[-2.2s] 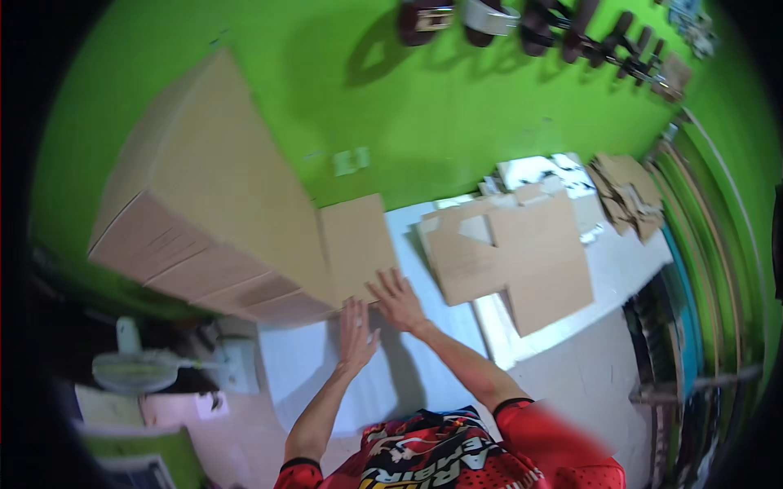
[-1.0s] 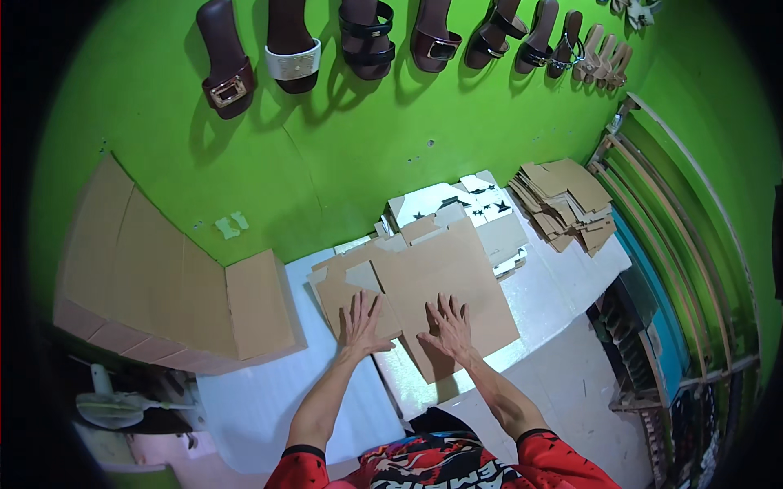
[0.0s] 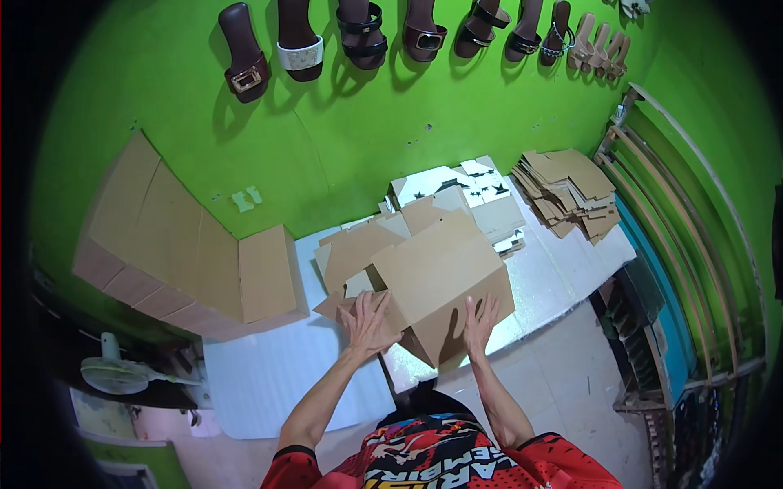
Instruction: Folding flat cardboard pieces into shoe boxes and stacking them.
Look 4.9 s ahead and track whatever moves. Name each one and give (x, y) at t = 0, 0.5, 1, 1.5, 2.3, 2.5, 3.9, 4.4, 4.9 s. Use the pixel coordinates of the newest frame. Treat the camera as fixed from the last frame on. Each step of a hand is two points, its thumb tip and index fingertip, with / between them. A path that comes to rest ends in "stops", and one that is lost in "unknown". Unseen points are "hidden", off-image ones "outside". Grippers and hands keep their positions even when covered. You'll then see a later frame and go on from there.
brown cardboard shoe box blank: (431, 289) (418, 332) (401, 361) (376, 375) (359, 347) (367, 360) (349, 359) (352, 360) (351, 365)
left hand: (399, 340)/(386, 293) (385, 376)/(372, 330) (346, 368)/(324, 331) (328, 381)/(323, 375) (344, 409)/(290, 371) (356, 409)/(308, 374) (312, 350)/(274, 337) (298, 373)/(283, 362) (308, 371)/(295, 365)
right hand: (466, 299)/(488, 291) (467, 294)/(488, 284) (467, 297)/(470, 286) (429, 345)/(432, 331) (426, 361)/(427, 315) (420, 363)/(421, 326) (361, 328)/(387, 283) (422, 312)/(420, 289) (416, 372)/(409, 355)

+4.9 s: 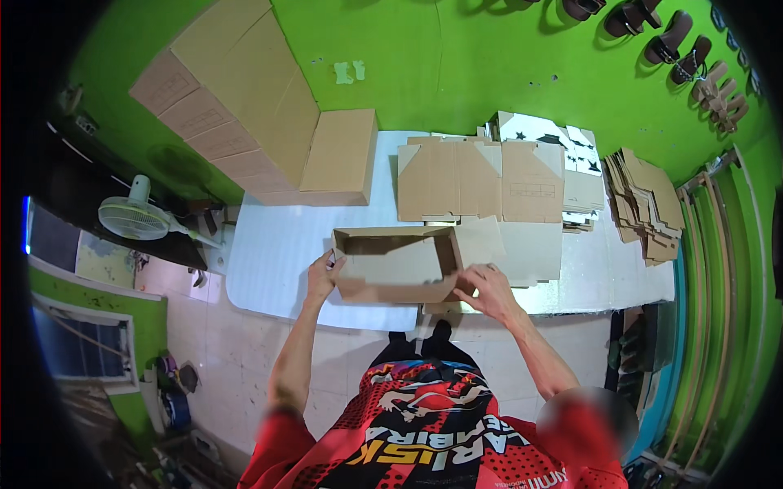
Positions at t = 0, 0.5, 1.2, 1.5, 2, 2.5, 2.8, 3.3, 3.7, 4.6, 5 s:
brown cardboard shoe box blank: (399, 265) (396, 273) (395, 261) (396, 274) (397, 268) (404, 280) (400, 274) (397, 283) (402, 270) stops
left hand: (345, 259)/(332, 249) (346, 262)/(328, 239) (364, 305)/(364, 299) (366, 315)/(368, 303) (367, 243)/(362, 212) (367, 242)/(367, 234) (397, 241)/(407, 222) (445, 254)/(464, 249) (432, 298)/(446, 264) (347, 268)/(336, 245) (348, 269)/(334, 246)
right hand: (456, 298)/(458, 279) (432, 321)/(436, 294) (413, 305)/(422, 301) (440, 313)/(449, 301) (414, 245)/(402, 213) (432, 240)/(431, 230) (455, 254)/(467, 234) (460, 284)/(466, 295) (435, 318)/(444, 290) (431, 310)/(439, 304) (435, 318)/(438, 305)

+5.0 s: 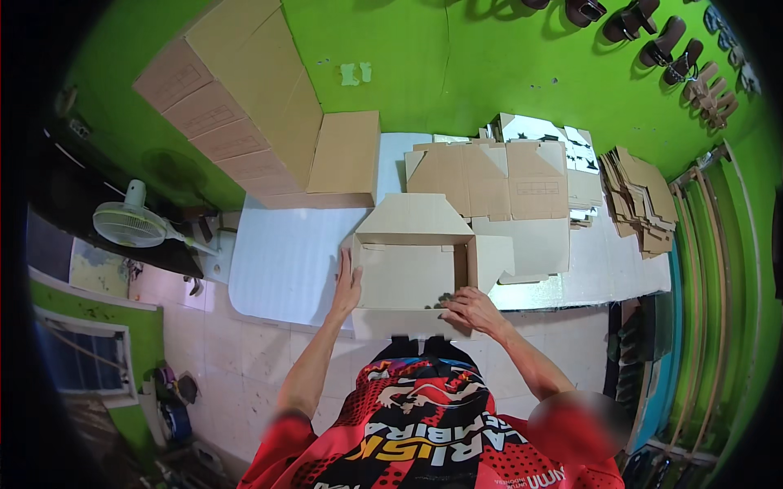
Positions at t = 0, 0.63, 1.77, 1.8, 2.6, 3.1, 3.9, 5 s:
left hand: (356, 271)/(342, 248) (346, 331)/(350, 311) (395, 313)/(382, 284) (405, 317)/(395, 287) unknown
right hand: (447, 315)/(449, 303) (485, 328)/(474, 314) (441, 318)/(448, 289) (433, 319)/(440, 290) (468, 300)/(487, 278) (451, 286)/(458, 269) (444, 272)/(451, 253) (401, 309)/(389, 288)

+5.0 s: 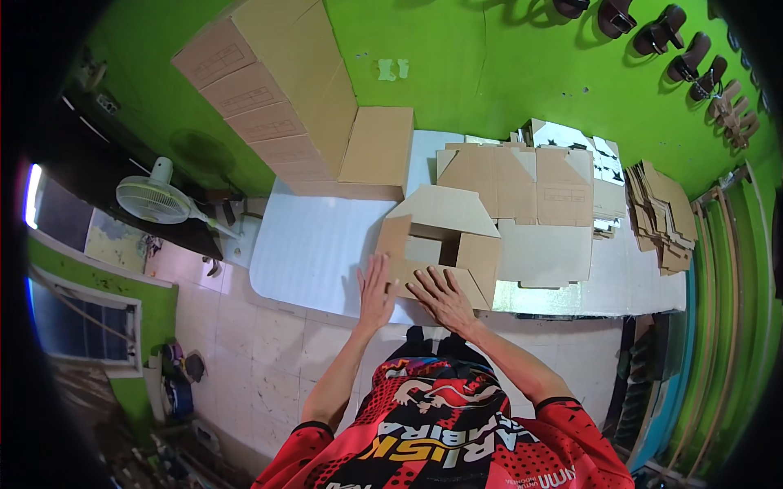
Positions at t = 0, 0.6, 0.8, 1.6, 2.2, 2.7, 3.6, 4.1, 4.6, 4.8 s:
left hand: (393, 282)/(382, 257) (398, 279)/(404, 255) (399, 279)/(406, 254) (420, 298)/(409, 257) (421, 302)/(412, 260) (412, 304)/(415, 273) (445, 310)/(449, 274) (447, 308)/(449, 269) (444, 309)/(453, 266) (446, 308)/(449, 261)
right hand: (420, 304)/(409, 282) (417, 275)/(426, 259) (418, 275)/(425, 260) (463, 214)/(485, 201) (446, 207)/(452, 197) (442, 273)/(442, 267) (442, 252)/(444, 227) (443, 247)/(446, 227) (444, 237)/(447, 229) (452, 238)/(457, 223)

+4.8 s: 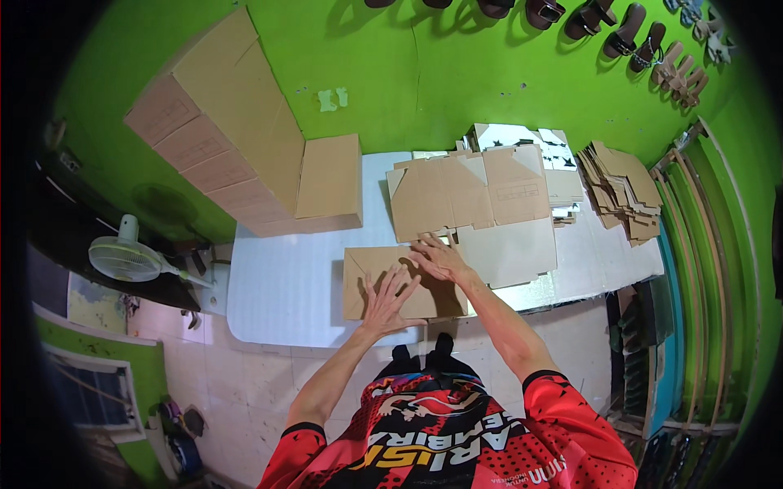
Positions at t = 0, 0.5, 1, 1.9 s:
left hand: (421, 322)/(415, 276) (349, 258)/(351, 262) (326, 260)/(335, 269) (351, 347)/(340, 322)
right hand: (415, 254)/(418, 238) (448, 249)/(466, 247) (484, 248)/(478, 272) (463, 324)/(469, 303)

